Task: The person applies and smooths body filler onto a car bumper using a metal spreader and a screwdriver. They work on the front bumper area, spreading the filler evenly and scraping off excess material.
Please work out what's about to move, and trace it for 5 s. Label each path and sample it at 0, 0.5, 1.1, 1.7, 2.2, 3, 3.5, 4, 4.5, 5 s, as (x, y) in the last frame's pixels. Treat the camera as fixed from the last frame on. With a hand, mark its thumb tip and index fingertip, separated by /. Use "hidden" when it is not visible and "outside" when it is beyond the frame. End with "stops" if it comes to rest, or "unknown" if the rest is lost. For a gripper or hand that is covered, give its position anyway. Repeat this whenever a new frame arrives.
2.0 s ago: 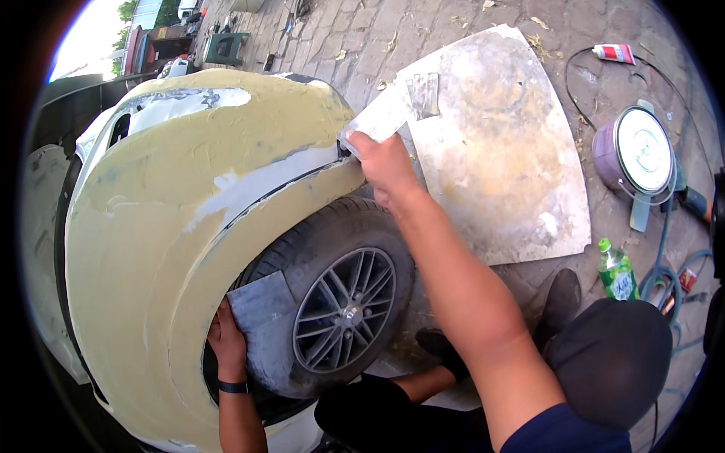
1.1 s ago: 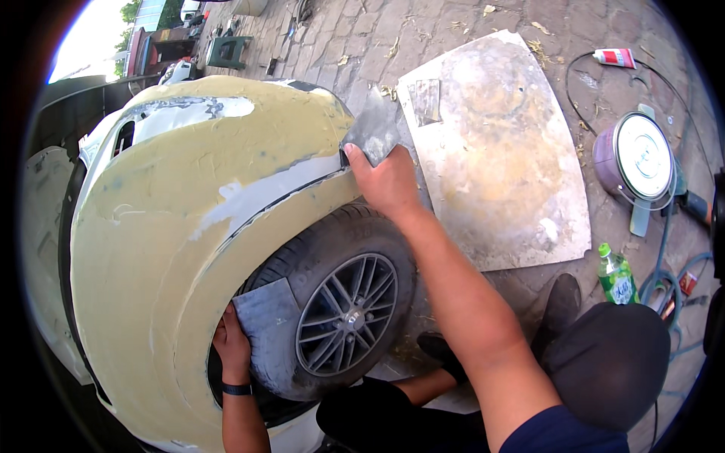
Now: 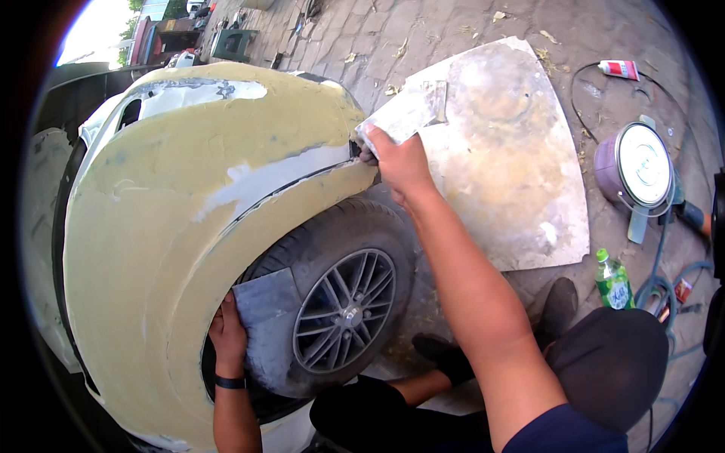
small metal spreader: (397, 119) (383, 116) (358, 112) (385, 120) (391, 119) (382, 109) (396, 125) (389, 124) (384, 117) (374, 101)
right hand: (368, 128)/(366, 132) (360, 136)/(367, 133) (353, 135)/(362, 141) (365, 135)/(372, 135) (362, 136)/(369, 125) (361, 128)/(359, 129) (371, 128)/(366, 128) (366, 132)/(363, 129) (361, 130)/(357, 127) (359, 124)/(366, 127)

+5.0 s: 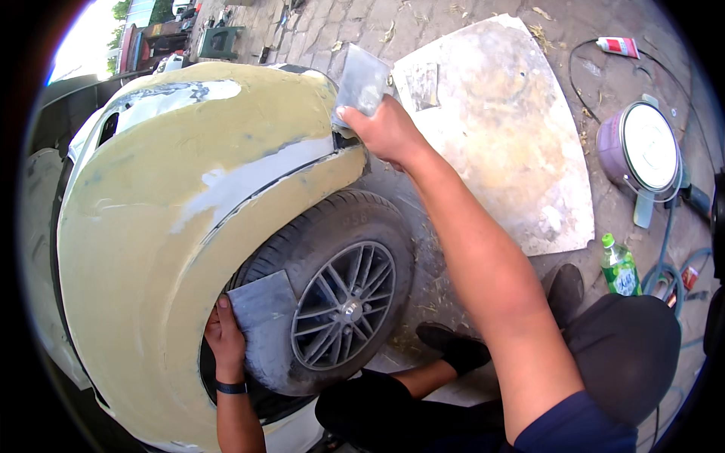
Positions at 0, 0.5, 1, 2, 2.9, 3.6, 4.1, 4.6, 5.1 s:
small metal spreader: (360, 85) (386, 115) (378, 110) (392, 108) (354, 92) (341, 69) (366, 90) (371, 100) (368, 92)
right hand: (345, 111)/(354, 113) (359, 126)/(356, 129) (350, 122)/(345, 126) (361, 113)/(355, 117) (338, 118)/(351, 117) (336, 100)/(349, 105) (342, 116)/(354, 115) (348, 111)/(343, 117) (346, 111)/(346, 119)

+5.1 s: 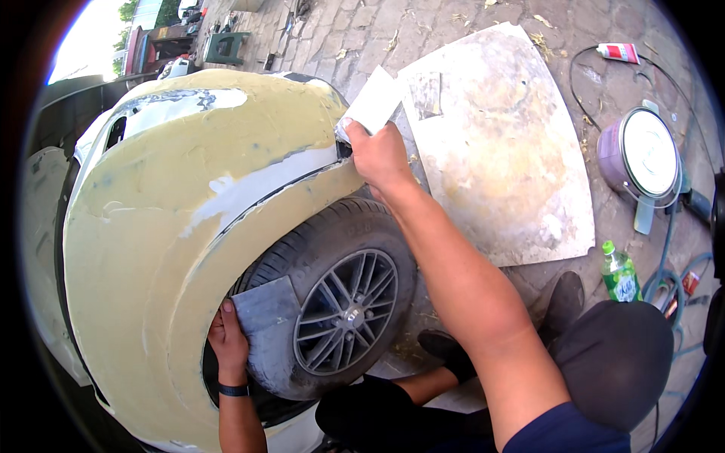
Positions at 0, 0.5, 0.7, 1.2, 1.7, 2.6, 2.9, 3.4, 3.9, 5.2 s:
small metal spreader: (370, 104) (400, 114) (417, 134) (421, 238) (453, 272) (352, 6) (376, 49) (316, 65) (314, 63) (323, 67)
wide blue-grey metal spreader: (265, 306) (269, 305) (270, 303) (269, 271) (270, 279) (280, 327) (276, 341) (281, 387) (281, 377) (282, 362)
left hand: (225, 303)/(236, 303) (230, 302)/(234, 292) (230, 300)/(233, 288) (232, 271)/(228, 258) (239, 275)/(233, 265) (237, 320)/(235, 308) (230, 334)/(233, 328) (238, 376)/(237, 366) (248, 367)/(239, 356) (246, 354)/(242, 344)
right hand: (349, 123)/(350, 131) (370, 110)/(364, 120) (395, 126)/(386, 137) (401, 244)/(397, 254) (443, 271)/(431, 269) (351, 18)/(366, 22) (362, 66)/(367, 72) (315, 78)/(329, 87) (315, 79)/(327, 90) (318, 78)/(322, 90)

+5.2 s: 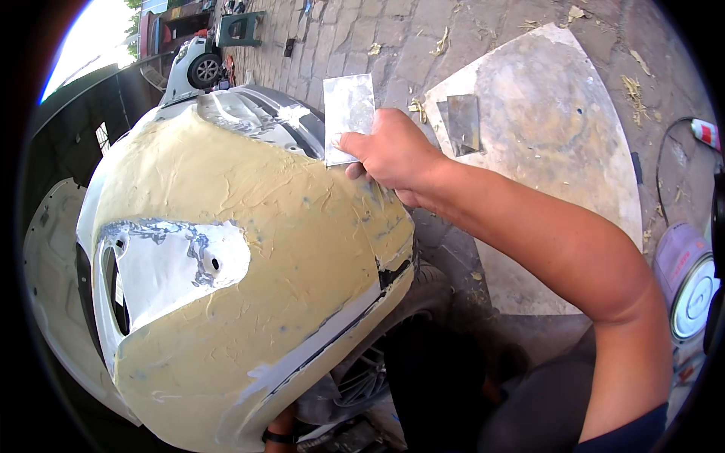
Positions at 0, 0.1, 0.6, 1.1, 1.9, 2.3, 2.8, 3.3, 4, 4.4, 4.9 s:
small metal spreader: (349, 118) (351, 114) (321, 109) (334, 120) (377, 155) (392, 196) (342, 113) (330, 114) (321, 124) (365, 150) (399, 200)
right hand: (343, 139)/(349, 151) (339, 135)/(343, 148) (328, 148)/(352, 159) (339, 160)/(369, 168) (370, 202)/(393, 216) (386, 233)/(408, 239) (341, 147)/(361, 165) (336, 151)/(367, 163) (334, 163)/(375, 166) (360, 193)/(384, 198) (386, 243)/(402, 248)

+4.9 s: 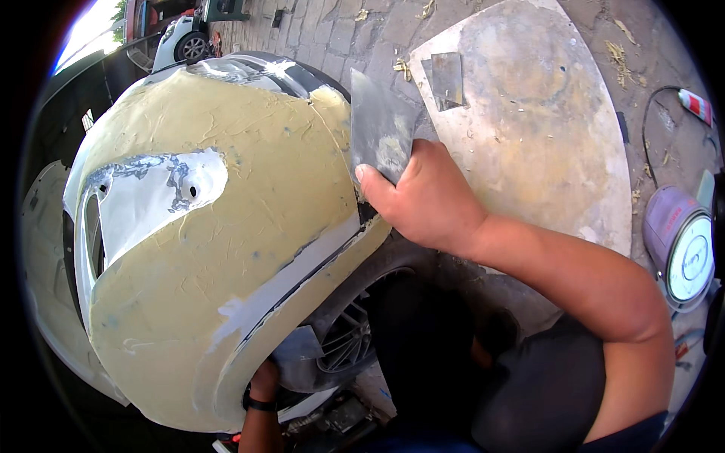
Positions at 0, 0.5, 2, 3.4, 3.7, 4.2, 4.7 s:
small metal spreader: (381, 130) (365, 59) (318, 68) (389, 116) (347, 55) (330, 60) (372, 88)
right hand: (367, 170)/(384, 182) (352, 100)/(380, 124) (326, 108)/(362, 114) (372, 154)/(401, 168) (341, 94)/(369, 114) (327, 86)/(345, 106) (356, 122)/(375, 141)

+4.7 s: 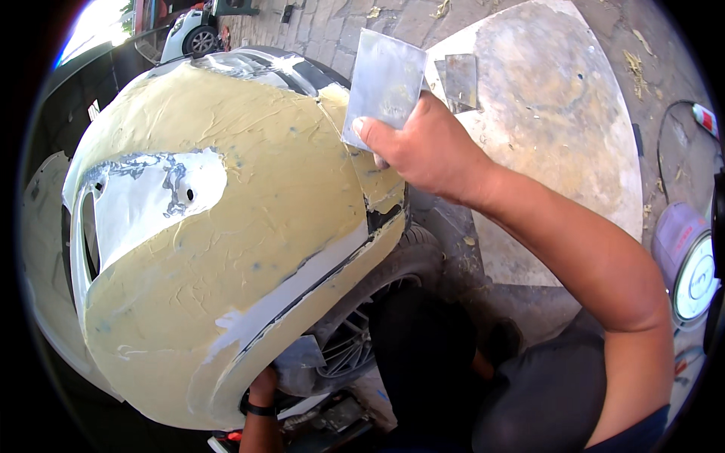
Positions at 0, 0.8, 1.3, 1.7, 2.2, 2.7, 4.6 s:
small metal spreader: (383, 91) (410, 131) (413, 170) (417, 91) (392, 170) (407, 175) (348, 102)
left hand: (267, 355)/(264, 345) (259, 352)/(254, 338) (260, 354)/(255, 340) (261, 359)/(258, 346) (246, 348)/(243, 335) (260, 354)/(255, 338) (265, 354)/(261, 339)
right hand: (364, 126)/(385, 147) (387, 164)/(395, 183) (391, 190)/(386, 202) (396, 106)/(382, 128) (386, 216)/(388, 192) (400, 204)/(400, 200) (345, 95)/(384, 100)

